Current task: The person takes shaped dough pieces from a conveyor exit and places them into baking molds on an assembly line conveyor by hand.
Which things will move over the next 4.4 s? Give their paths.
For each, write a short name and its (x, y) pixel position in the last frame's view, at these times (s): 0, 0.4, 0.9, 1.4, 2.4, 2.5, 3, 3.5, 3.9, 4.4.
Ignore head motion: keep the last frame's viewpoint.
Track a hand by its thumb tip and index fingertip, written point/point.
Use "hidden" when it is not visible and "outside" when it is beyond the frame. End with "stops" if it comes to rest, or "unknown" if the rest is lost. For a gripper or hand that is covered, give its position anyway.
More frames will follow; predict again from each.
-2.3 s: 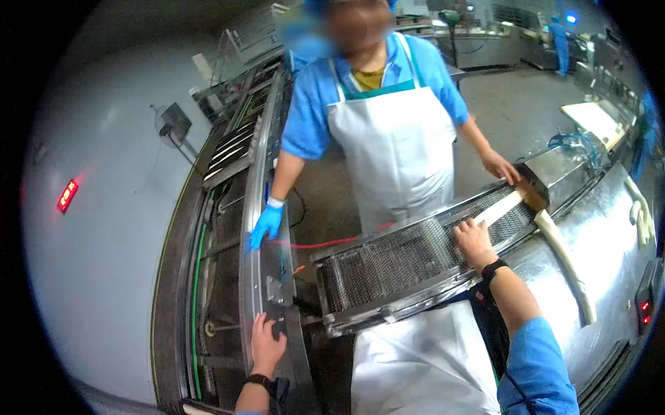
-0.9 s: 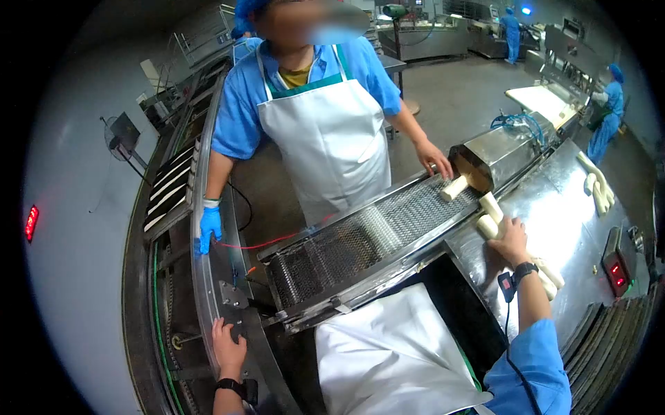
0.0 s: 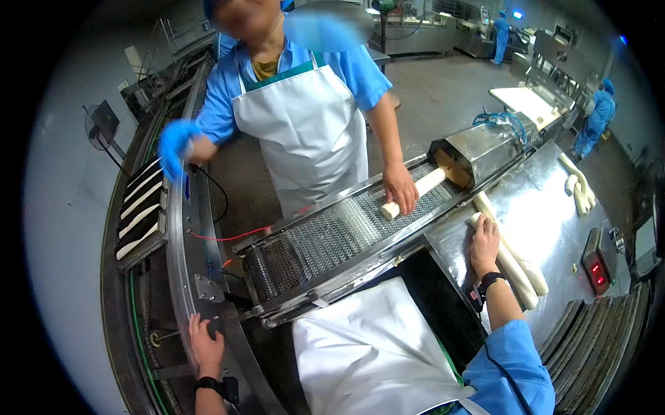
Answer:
long pale dough log: hidden hidden hidden (438, 184) (409, 185) (405, 186) (386, 193) (393, 213) (489, 233) (473, 238)
left hand: (215, 335)/(207, 324) (213, 337)/(205, 325) (212, 336)/(205, 326) (211, 336)/(204, 326) (210, 333)/(203, 322) (212, 332)/(205, 321) (210, 333)/(203, 323) (224, 336)/(217, 326) (228, 337)/(221, 327) (206, 334)/(200, 325)
right hand: (480, 233)/(483, 214) (467, 236)/(478, 222) (449, 231)/(449, 213) (437, 226)/(443, 205) (400, 216)/(389, 201) (396, 217)/(384, 203) (371, 227)/(362, 215) (435, 222)/(441, 208) (517, 267)/(529, 255) (479, 255)/(505, 228)

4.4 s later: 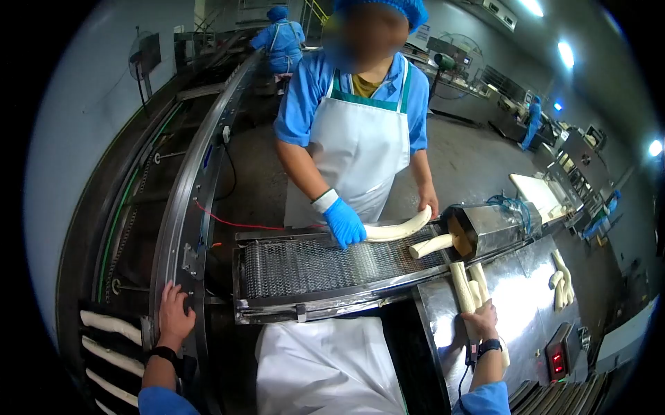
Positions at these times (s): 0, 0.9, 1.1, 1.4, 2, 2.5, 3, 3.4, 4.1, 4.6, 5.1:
long pale dough log: hidden hidden hidden hidden (423, 259) (423, 259) (423, 259) (423, 259) (423, 259) (398, 279) (364, 341)
right hand: (462, 318)/(489, 301) (474, 306)/(493, 300) (472, 306)/(490, 300) (464, 309)/(489, 299) (468, 322)/(493, 300) (470, 345)/(497, 324) (471, 341)/(496, 326) (471, 341)/(494, 326) (465, 353)/(483, 342) (464, 355)/(479, 342) (467, 346)/(480, 321)

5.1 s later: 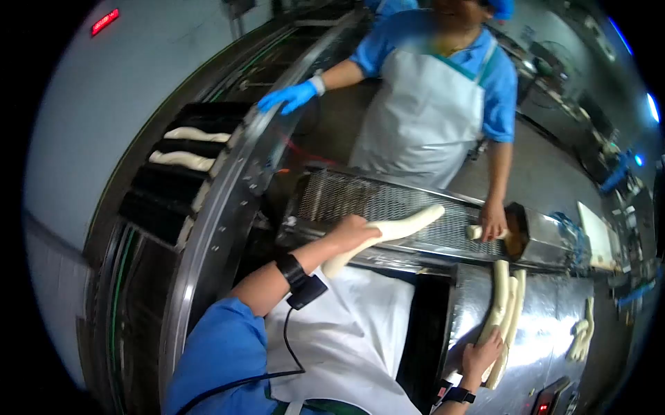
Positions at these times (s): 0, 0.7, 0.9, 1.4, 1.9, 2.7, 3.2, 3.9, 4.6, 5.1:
long pale dough log: (497, 311) (495, 310) (488, 319) (285, 222) (141, 225) hidden hidden hidden hidden hidden
long pale dough log: (382, 230) (122, 241) (119, 247) (119, 255) (111, 241) hidden hidden hidden hidden hidden
left hand: (375, 236)/(368, 233) (134, 243)/(139, 240) (141, 262)/(139, 257) (150, 253)/(138, 255) (144, 245)/(120, 242) (227, 191)/(232, 173) (226, 191)/(229, 175) (230, 193)/(232, 178) stops
right hand: (476, 348)/(500, 327) (475, 339)/(498, 330) (475, 334)/(486, 324) (263, 266)/(251, 221) (360, 244)/(356, 216) (492, 331)/(517, 331) (472, 283)/(485, 270) (471, 270)/(479, 264) (468, 263)/(481, 248) (467, 244)/(470, 229)

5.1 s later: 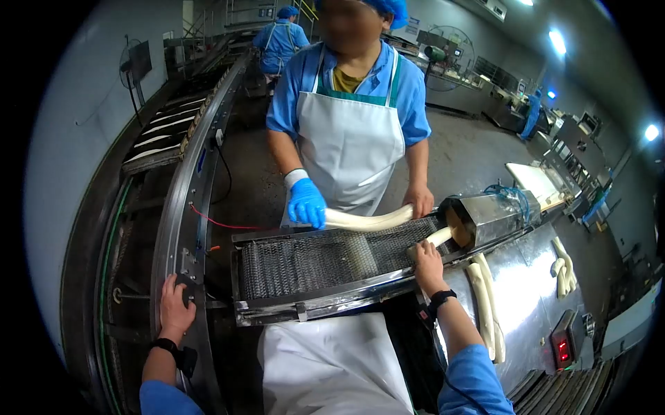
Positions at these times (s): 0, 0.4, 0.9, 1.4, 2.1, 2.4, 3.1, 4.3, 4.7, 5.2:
long pale dough log: (484, 310) (484, 310) (484, 310) (484, 310) (484, 310) (484, 310) (484, 310) (484, 310) (484, 310) (431, 235)
long pale dough log: (433, 241) (426, 239) (456, 289) (469, 300) (474, 299) (474, 299) (474, 299) (474, 299) (474, 299) (430, 260)
left hand: (188, 305)/(183, 290) (186, 305)/(183, 288) (186, 303)/(182, 286) (185, 301)/(182, 285) (187, 302)/(182, 286) (185, 296)/(181, 281) (187, 275)/(185, 260) (205, 221)/(205, 208) (208, 209)/(209, 199) (204, 205)/(206, 195)
right hand: (420, 260)/(418, 245) (396, 255)/(394, 250) (472, 324)/(475, 319) (473, 317)/(484, 306) (464, 309)/(490, 300) (467, 308)/(487, 301) (473, 333)/(499, 309) (465, 316)/(483, 302) (455, 322)/(473, 302) (417, 232)/(412, 240)

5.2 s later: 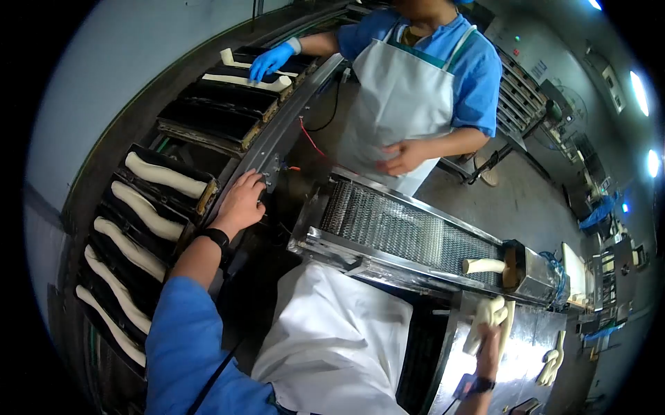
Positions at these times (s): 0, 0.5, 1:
long pale dough log: (497, 320) (321, 63) (219, 119)
long pale dough log: (479, 324) (318, 77) (179, 144)
long pale dough log: (484, 267) (484, 267) (473, 248)
left hand: (257, 204)/(261, 187) (273, 178)/(275, 164) (272, 174)/(276, 160)
right hand: (492, 327)/(483, 326) (435, 28)/(386, 29) (434, 228)/(441, 212)

